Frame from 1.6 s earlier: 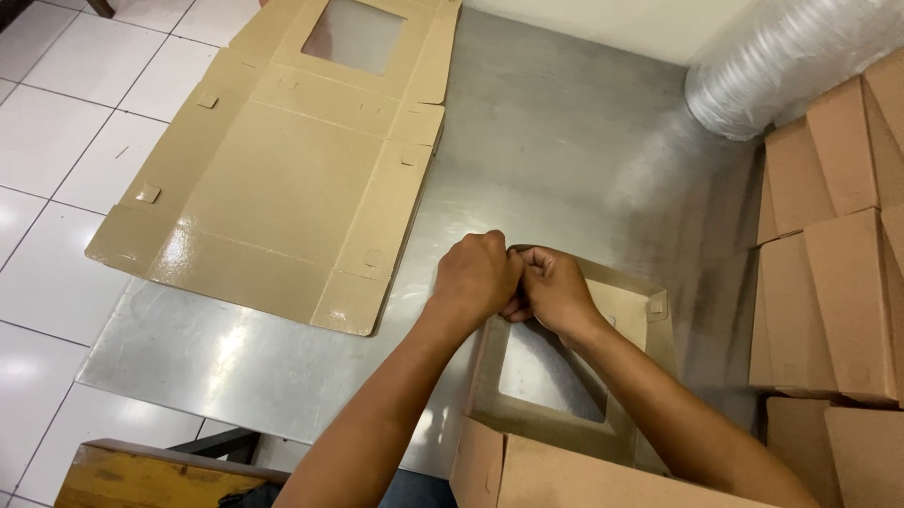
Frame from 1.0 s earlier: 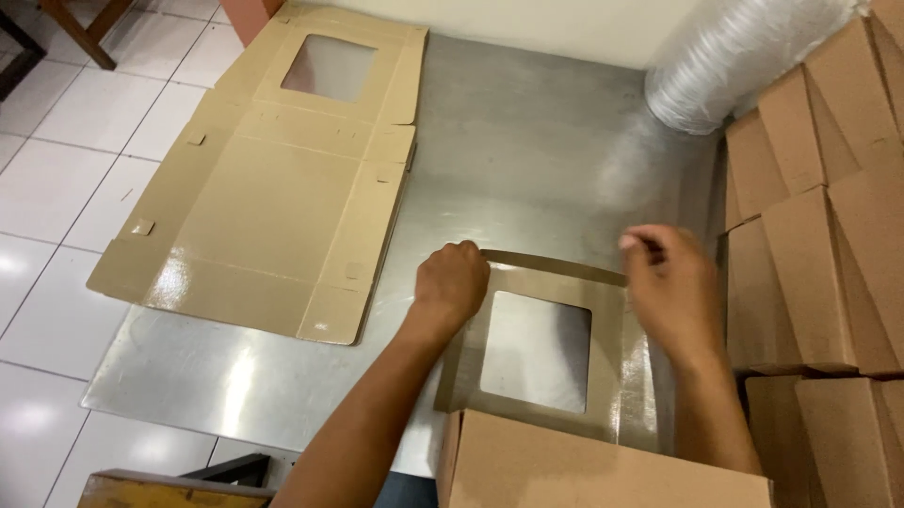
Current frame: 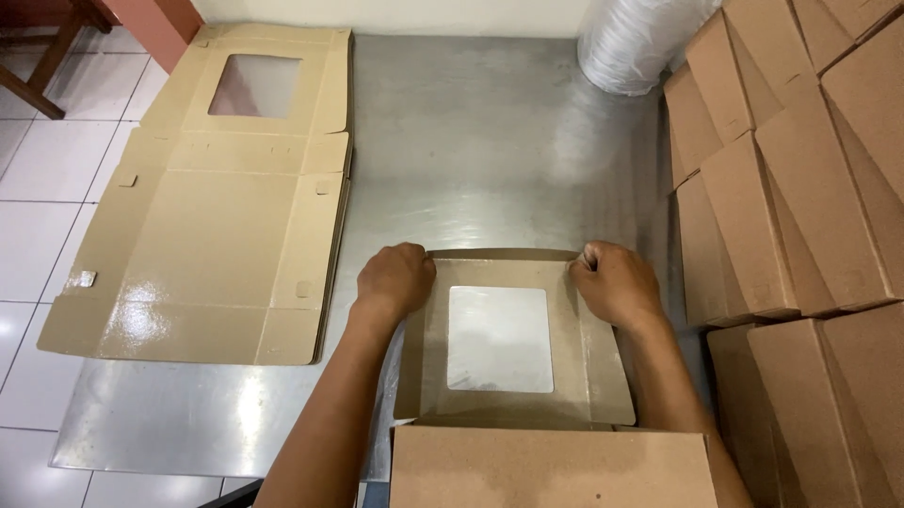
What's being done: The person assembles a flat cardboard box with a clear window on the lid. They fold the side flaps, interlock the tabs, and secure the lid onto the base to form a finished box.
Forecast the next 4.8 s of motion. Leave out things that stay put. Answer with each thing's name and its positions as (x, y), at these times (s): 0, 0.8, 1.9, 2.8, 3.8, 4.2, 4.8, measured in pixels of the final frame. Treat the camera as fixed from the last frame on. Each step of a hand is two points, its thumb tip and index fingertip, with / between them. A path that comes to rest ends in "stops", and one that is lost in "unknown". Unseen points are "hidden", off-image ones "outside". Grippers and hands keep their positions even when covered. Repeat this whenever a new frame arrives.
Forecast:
brown cardboard box with window lid: (520, 398) (517, 400) (518, 397) (505, 260) (509, 277) (495, 293) (502, 228)
left hand: (420, 263)/(417, 273) (420, 267)/(419, 273) (421, 262)/(422, 272) (358, 149)/(352, 154) (399, 251)/(405, 194) (401, 381)/(381, 300) (437, 311)/(401, 257)
right hand: (581, 267)/(593, 287) (583, 271)/(591, 289) (572, 267)/(589, 288) (611, 175)/(626, 137) (583, 245)/(579, 211) (580, 351)/(600, 279) (583, 322)/(612, 231)

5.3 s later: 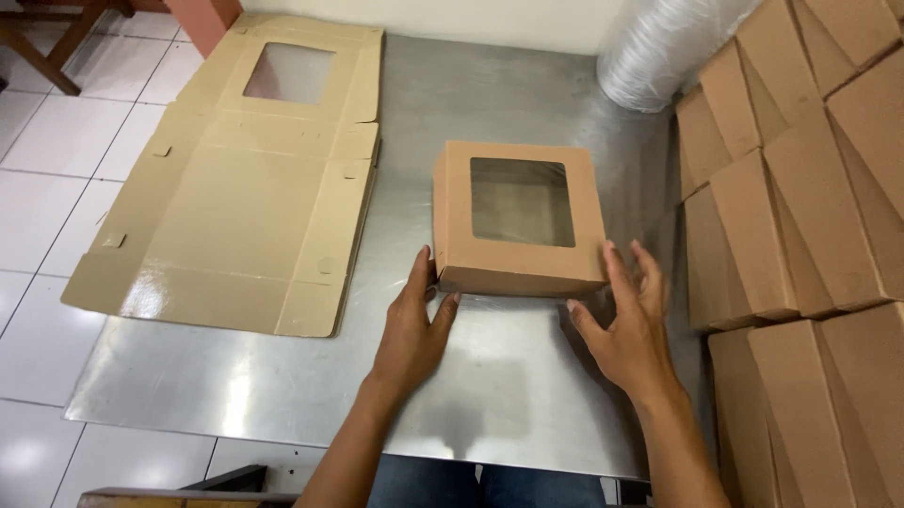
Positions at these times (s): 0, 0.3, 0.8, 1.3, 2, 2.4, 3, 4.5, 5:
brown cardboard box with window lid: (518, 217) (514, 218) (512, 222) (503, 234) (512, 229) (513, 229) (507, 245) (519, 250) (520, 247)
left hand: (455, 296)/(424, 249) (450, 310)/(429, 273) (446, 318)/(441, 276) (443, 297)/(427, 248) (518, 305)/(453, 223) (517, 306)/(452, 222) (599, 384)/(532, 303) (510, 326)/(452, 232) (501, 312)/(440, 223)
right hand: (572, 311)/(608, 244) (468, 297)/(460, 234) (459, 289)/(449, 240) (460, 320)/(443, 271) (572, 186)/(564, 165) (604, 278)/(594, 251) (597, 213)/(596, 185) (601, 214)/(603, 182) (570, 285)/(585, 248)

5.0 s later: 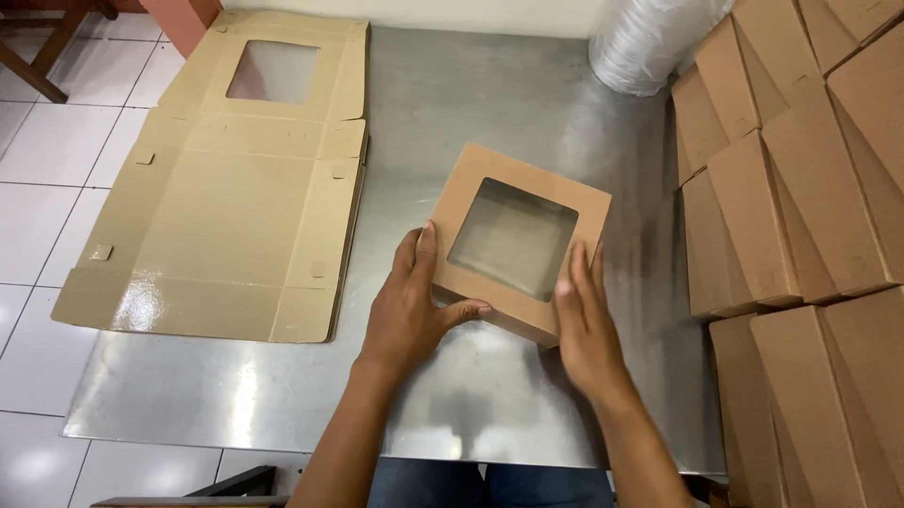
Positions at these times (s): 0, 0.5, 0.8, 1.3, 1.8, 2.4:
brown cardboard box with window lid: (511, 244) (510, 240) (510, 252) (510, 250) (507, 237) (508, 218)
left hand: (495, 311)/(429, 222) (496, 332)/(455, 280) (521, 334)/(483, 269) (499, 325)/(435, 232) (507, 315)/(437, 236) (495, 287)/(451, 210)
right hand: (564, 281)/(579, 242) (583, 279)/(609, 245) (586, 201)/(592, 169) (564, 263)/(577, 220) (570, 307)/(600, 267) (581, 187)/(589, 137)

